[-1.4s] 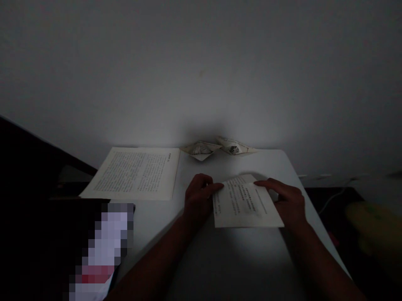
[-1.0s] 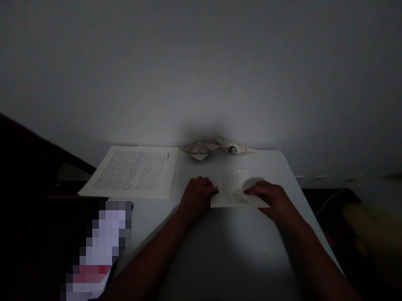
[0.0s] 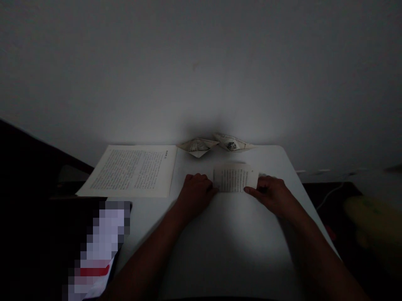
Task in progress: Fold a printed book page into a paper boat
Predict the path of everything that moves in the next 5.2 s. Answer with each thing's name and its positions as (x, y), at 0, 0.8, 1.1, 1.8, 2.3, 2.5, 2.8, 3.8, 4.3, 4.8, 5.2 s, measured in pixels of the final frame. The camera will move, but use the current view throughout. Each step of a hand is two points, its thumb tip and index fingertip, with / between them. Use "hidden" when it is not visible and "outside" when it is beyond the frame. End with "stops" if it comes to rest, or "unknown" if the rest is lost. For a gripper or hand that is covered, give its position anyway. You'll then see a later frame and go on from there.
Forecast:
printed book page being folded: (234, 179) (232, 179) (228, 179) (227, 178) (227, 178) (226, 178) (225, 178) (225, 178) (231, 170) (230, 182) (227, 186)
left hand: (217, 190)/(212, 192) (216, 188)/(210, 192) (215, 189)/(208, 192) (212, 188)/(205, 191) (211, 188)/(205, 191) (211, 188)/(205, 192) (212, 189)/(206, 192) (211, 191)/(199, 179) (215, 189)/(214, 185) (209, 191)/(217, 183) (212, 186)/(215, 183)

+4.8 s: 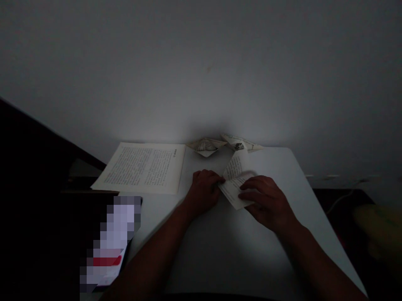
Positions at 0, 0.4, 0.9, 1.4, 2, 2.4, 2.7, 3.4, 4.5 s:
left hand: (216, 189)/(224, 182) (219, 184)/(222, 181) (218, 184)/(218, 182) (218, 186)/(218, 183) (216, 188)/(220, 183) (217, 188)/(221, 184) (220, 186)/(222, 183) (247, 214)/(239, 190) (246, 214)/(238, 188)
right hand: (245, 202)/(239, 198) (239, 215)/(234, 203) (237, 225)/(227, 199) (235, 215)/(229, 211) (241, 191)/(247, 200) (240, 187)/(246, 196) (241, 186)/(247, 196) (247, 184)/(251, 193) (248, 184)/(251, 192)

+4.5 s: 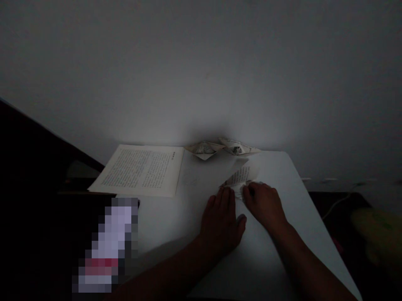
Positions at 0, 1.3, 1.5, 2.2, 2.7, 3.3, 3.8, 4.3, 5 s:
printed book page being folded: (239, 181) (239, 182) (241, 182) (242, 186) (242, 189) (238, 210) (231, 209) stops
left hand: (243, 218)/(235, 192) (242, 220)/(232, 194) (242, 220)/(239, 199) (241, 221)/(233, 197) (240, 220)/(232, 197) (224, 206)/(224, 200) (218, 198)/(227, 194) (220, 201)/(228, 197) (220, 193)/(225, 185)
right hand: (245, 187)/(248, 196) (245, 187)/(249, 196) (242, 188)/(251, 198) (243, 198)/(254, 201) (261, 208)/(266, 210) (227, 184)/(225, 187) (233, 191)/(225, 191) (230, 194)/(224, 186) (226, 193)/(225, 181)

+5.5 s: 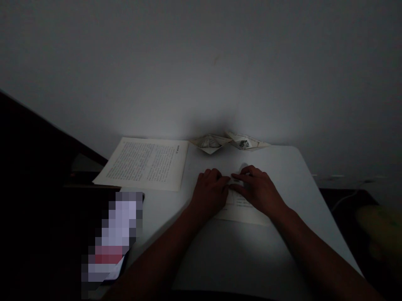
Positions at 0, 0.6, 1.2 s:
left hand: (227, 187)/(230, 179) (230, 185)/(230, 180) (232, 179)/(229, 177)

